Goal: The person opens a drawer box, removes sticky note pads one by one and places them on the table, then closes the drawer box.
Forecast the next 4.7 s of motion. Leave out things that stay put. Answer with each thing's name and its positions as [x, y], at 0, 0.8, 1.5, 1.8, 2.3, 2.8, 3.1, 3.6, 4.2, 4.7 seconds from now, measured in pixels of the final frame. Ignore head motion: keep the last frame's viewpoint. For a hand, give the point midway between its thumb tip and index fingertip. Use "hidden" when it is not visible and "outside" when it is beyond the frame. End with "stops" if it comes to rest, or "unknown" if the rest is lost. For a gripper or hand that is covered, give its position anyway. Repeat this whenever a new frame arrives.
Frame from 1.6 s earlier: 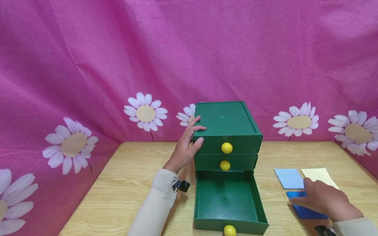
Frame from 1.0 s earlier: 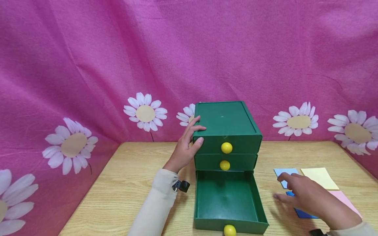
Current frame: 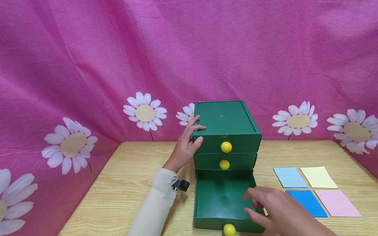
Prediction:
green plastic drawer with yellow knob: [227, 204] [227, 204] [227, 204] [227, 204] [227, 204] [227, 199] [227, 196] [227, 194] [227, 192] [226, 189]
right hand: [242, 206] [229, 233] outside outside [224, 235] [226, 227] [226, 221] [226, 216] [225, 212] [224, 207]

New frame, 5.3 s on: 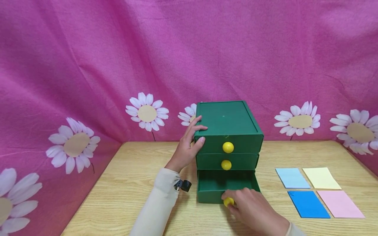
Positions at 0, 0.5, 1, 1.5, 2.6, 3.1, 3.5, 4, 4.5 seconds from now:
green plastic drawer with yellow knob: [227, 187] [226, 185] [223, 183] [223, 182] [223, 180] stops
right hand: [225, 202] [225, 196] [225, 191] [225, 191] [224, 184] [223, 182] stops

